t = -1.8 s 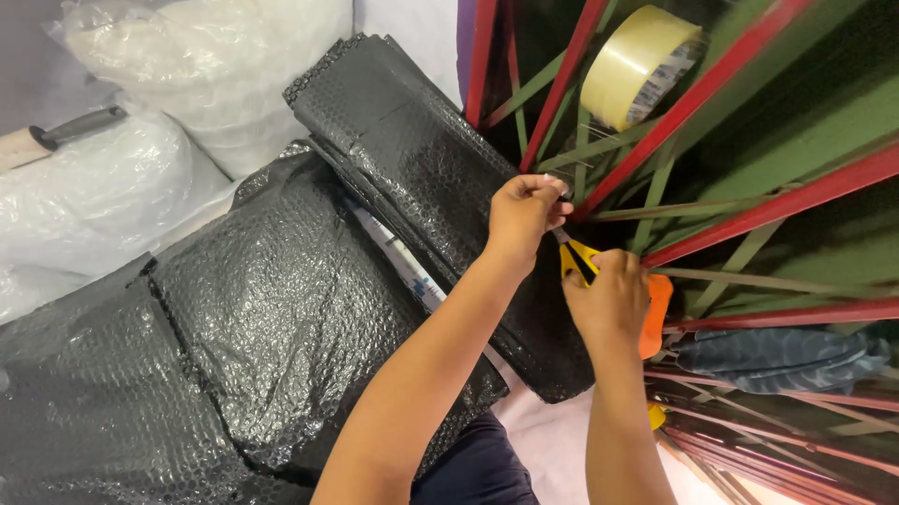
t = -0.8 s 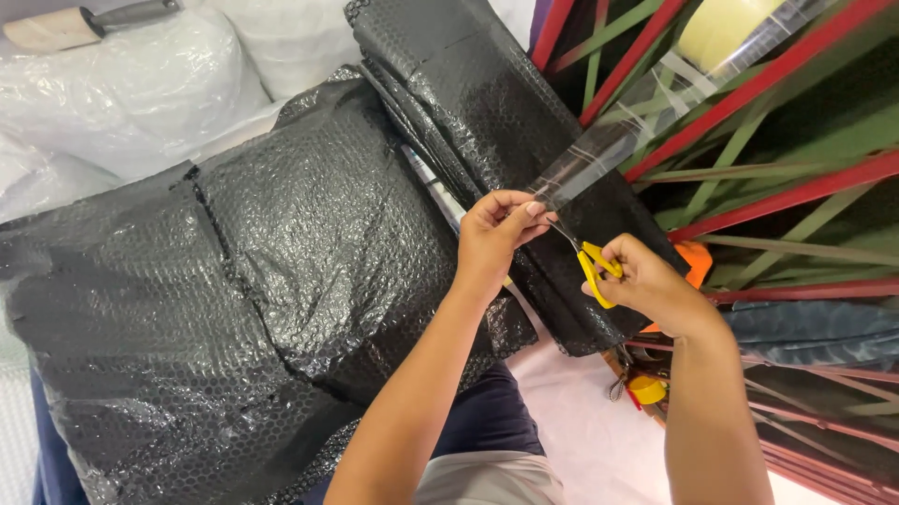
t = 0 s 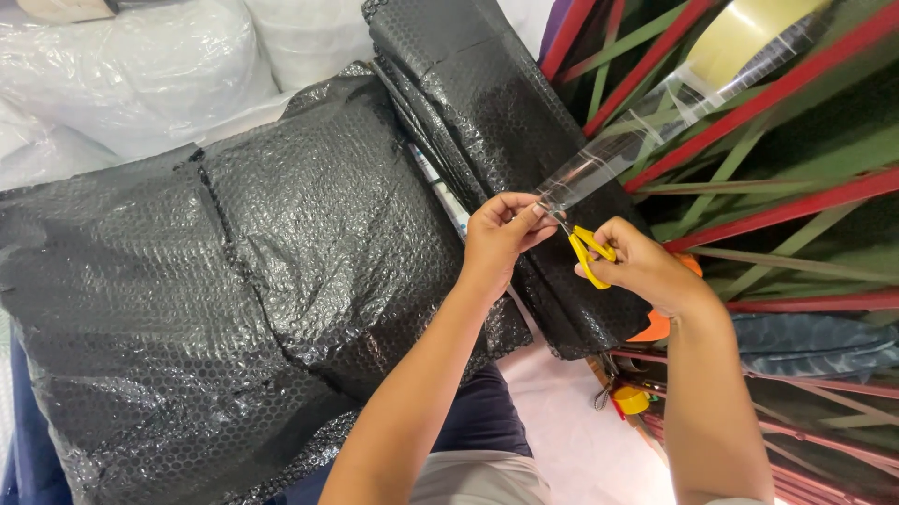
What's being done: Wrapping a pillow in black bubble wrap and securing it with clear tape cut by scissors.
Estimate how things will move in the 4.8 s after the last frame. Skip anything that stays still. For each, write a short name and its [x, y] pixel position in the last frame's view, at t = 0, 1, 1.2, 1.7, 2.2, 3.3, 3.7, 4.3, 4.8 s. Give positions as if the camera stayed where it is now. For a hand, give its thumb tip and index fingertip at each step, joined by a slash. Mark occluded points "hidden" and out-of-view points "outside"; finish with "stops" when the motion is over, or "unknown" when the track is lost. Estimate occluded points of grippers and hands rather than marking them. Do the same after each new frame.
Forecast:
yellow-handled scissors: [583, 245] [588, 248] [593, 236] [606, 219] [564, 232] stops
pillow in black bubble wrap: [253, 288] [253, 288] [253, 288] [253, 288] [253, 288] [275, 305] [282, 302] [294, 307] [291, 301]
small piece of clear tape: hidden hidden [544, 233] [459, 296] [401, 370] [320, 321] [321, 324] [319, 317] [314, 327]
left hand: [539, 208]/[538, 202] [539, 217]/[536, 210] [533, 226]/[531, 220] [451, 294]/[446, 286] [409, 368]/[401, 349] [304, 393]/[258, 365] [323, 392]/[279, 358] [319, 396]/[306, 359] [326, 396]/[304, 357]
right hand: [588, 270]/[593, 248] [595, 266]/[598, 260] [593, 256]/[602, 245] [615, 242]/[639, 219] [401, 381]/[393, 382] [339, 354]/[334, 332] [347, 355]/[333, 336] [346, 351]/[330, 326] [342, 362]/[325, 336]

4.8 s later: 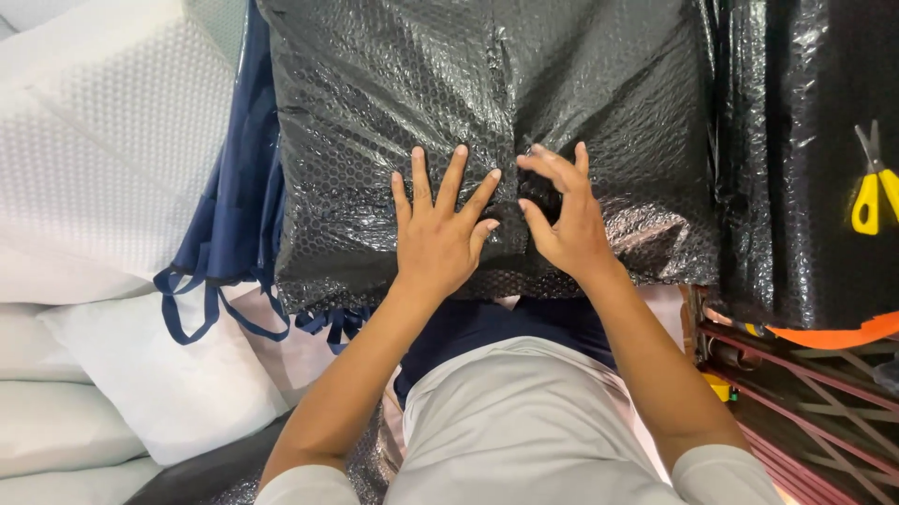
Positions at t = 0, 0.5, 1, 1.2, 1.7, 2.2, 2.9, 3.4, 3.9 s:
left hand: [497, 218]/[497, 171] [498, 199]/[485, 148] [508, 211]/[499, 159] [510, 217]/[503, 163] [520, 226]/[516, 170] [522, 237]/[518, 173] [513, 228]/[523, 173] [520, 232]/[507, 167] [522, 227]/[508, 164]
right hand: [523, 197]/[540, 160] [527, 188]/[549, 146] [539, 191]/[553, 144] [534, 200]/[548, 149] [524, 197]/[534, 151] [528, 205]/[531, 156] [527, 206]/[524, 157] stops

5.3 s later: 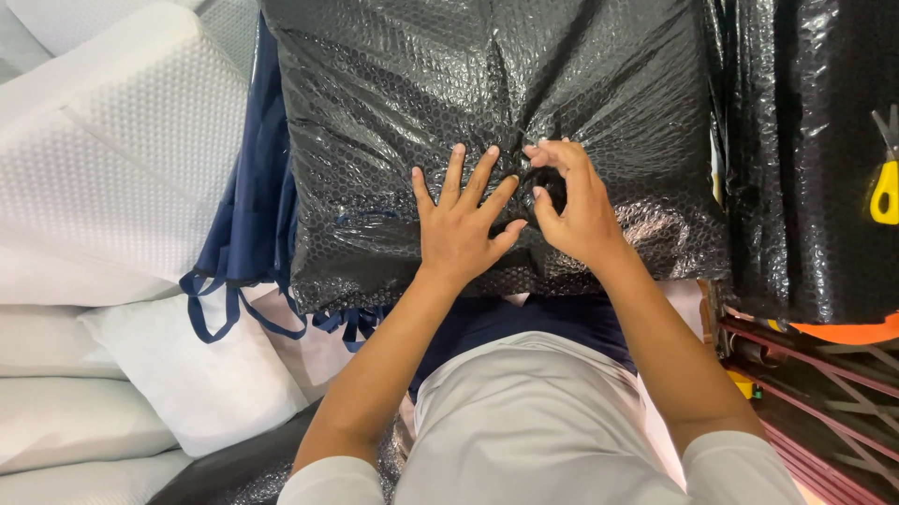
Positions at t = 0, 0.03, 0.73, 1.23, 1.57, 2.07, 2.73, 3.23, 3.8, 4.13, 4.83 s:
yellow-handled scissors: [888, 174] [888, 174] [888, 174] [888, 174] [888, 174] [888, 174] [888, 174] [888, 174] [883, 177] [856, 176] outside
pillow in black bubble wrap: [503, 104] [503, 104] [505, 103] [503, 104] [502, 106] [504, 107] [505, 105] [491, 134] [446, 92] stops
small piece of clear tape: [527, 150] [526, 151] [529, 230] [519, 225] [516, 220] [518, 217] [525, 214] [535, 221] hidden hidden hidden
left hand: [522, 216]/[514, 178] [522, 216]/[514, 178] [518, 221]/[511, 177] [517, 218]/[509, 176] [512, 213]/[510, 176] [513, 212]/[511, 174] [527, 216]/[511, 174] [526, 220]/[513, 178] [602, 189]/[618, 139] [845, 148]/[841, 129] outside
right hand: [538, 186]/[542, 142] [539, 184]/[544, 142] [536, 229]/[546, 227] [521, 222]/[533, 222] [520, 215]/[535, 219] [526, 214]/[559, 219] [529, 211]/[554, 219] [544, 225]/[556, 229] [874, 206]/outside [848, 205]/[882, 202] outside

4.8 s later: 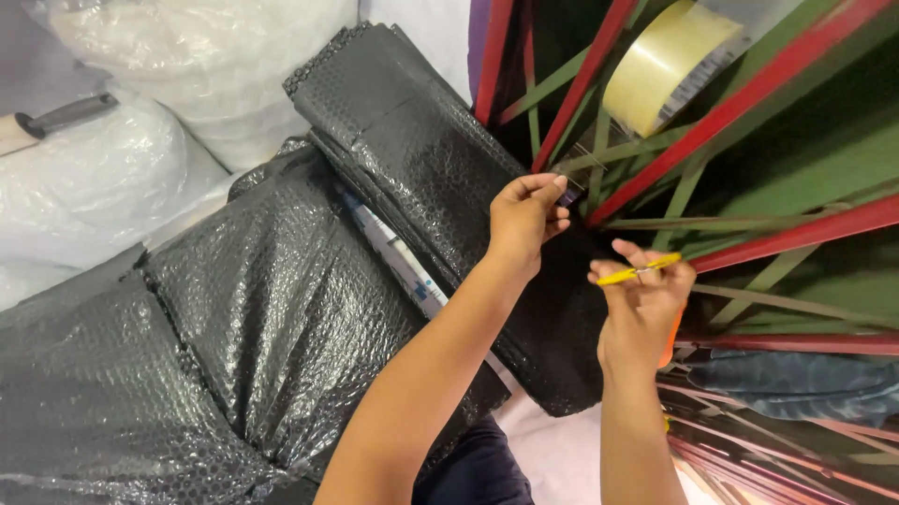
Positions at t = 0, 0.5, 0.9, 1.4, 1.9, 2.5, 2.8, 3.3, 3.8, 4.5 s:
yellow-handled scissors: [636, 271] [578, 210] [551, 241] [571, 310] [552, 319] [546, 310] [549, 300] [530, 264] [535, 267] [546, 327]
roll of clear tape: [673, 67] [667, 62] [663, 75] [651, 91] [646, 93] [657, 92] [649, 87] [640, 98] [646, 102] [658, 95]
left hand: [560, 180]/[555, 183] [535, 213]/[531, 214] [511, 238]/[510, 240] [495, 261]/[496, 263] [483, 264]/[481, 262] [490, 270]/[486, 266] [487, 267]/[481, 263] [487, 281]/[486, 268] [481, 288]/[485, 268] [472, 268]/[477, 266]
right hand: [602, 269]/[652, 257] [555, 225]/[608, 215] [538, 248]/[582, 240] [559, 329]/[581, 313] [558, 341]/[564, 328] [557, 331]/[558, 323] [546, 334]/[574, 282] [501, 277]/[558, 258] [507, 274]/[561, 263] [545, 348]/[558, 334]

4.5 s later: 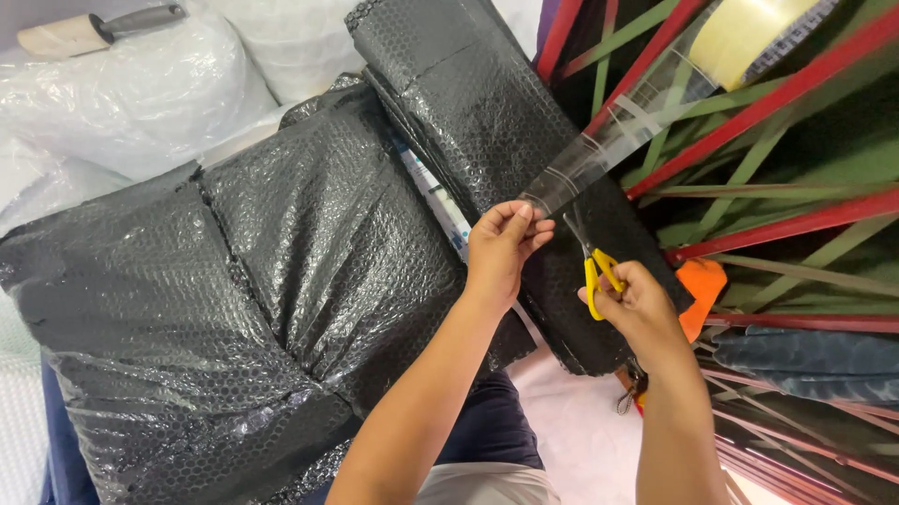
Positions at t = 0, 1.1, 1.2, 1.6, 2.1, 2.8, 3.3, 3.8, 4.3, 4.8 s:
yellow-handled scissors: [594, 268] [577, 246] [578, 246] [584, 241] [598, 234] [639, 212] [628, 177] stops
roll of clear tape: [760, 31] [773, 27] [775, 26] [792, 14] [784, 26] hidden hidden hidden hidden hidden
pillow in black bubble wrap: [263, 309] [263, 309] [263, 309] [263, 309] [263, 309] [263, 309] [263, 309] [263, 309] [280, 308] [299, 297]
small piece of clear tape: hidden hidden hidden hidden [534, 238] [378, 350] [326, 406] [312, 435] [212, 175] [191, 156]
left hand: [525, 207]/[528, 206] [526, 212]/[530, 208] [527, 211]/[531, 209] [533, 210]/[537, 208] [529, 236]/[531, 235] [372, 352]/[372, 347] [337, 408]/[328, 389] [284, 439]/[295, 405] [116, 302]/[62, 277] [149, 241]/[119, 209]
right hand: [586, 292]/[598, 281] [578, 267]/[584, 263] [579, 265]/[584, 264] [585, 262]/[591, 263] [588, 266]/[606, 262] [605, 265]/[615, 241] [340, 412]/[320, 418] [329, 437]/[319, 448] [256, 226]/[232, 181] [234, 204]/[202, 158]

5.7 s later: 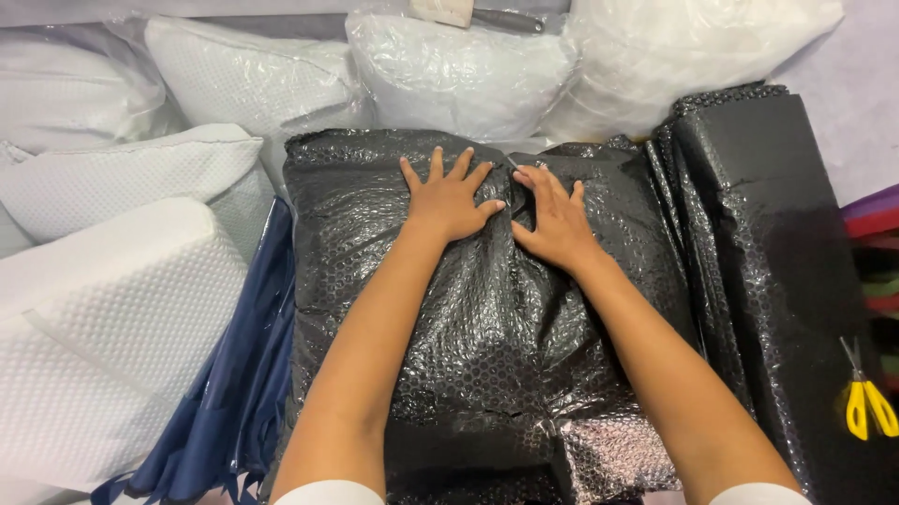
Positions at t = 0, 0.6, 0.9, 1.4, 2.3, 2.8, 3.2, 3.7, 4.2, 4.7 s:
small piece of clear tape: [513, 164] [511, 163] [511, 158] [512, 165] [519, 199] [511, 204] [511, 210] hidden hidden hidden
left hand: [497, 200]/[485, 166] [501, 205]/[490, 177] [508, 205]/[493, 172] [508, 227]/[502, 183] [516, 231]/[493, 179] [510, 208]/[508, 200] [508, 204]/[507, 170] [505, 200]/[481, 166] [505, 201]/[505, 184] [512, 227]/[492, 183]
right hand: [516, 229]/[523, 174] [517, 226]/[524, 161] [520, 218]/[527, 153] [518, 214]/[525, 155] [525, 192]/[530, 189] [511, 205]/[514, 200] [555, 171]/[555, 174] [527, 217]/[544, 175] [529, 217]/[538, 172] [528, 206]/[541, 165]

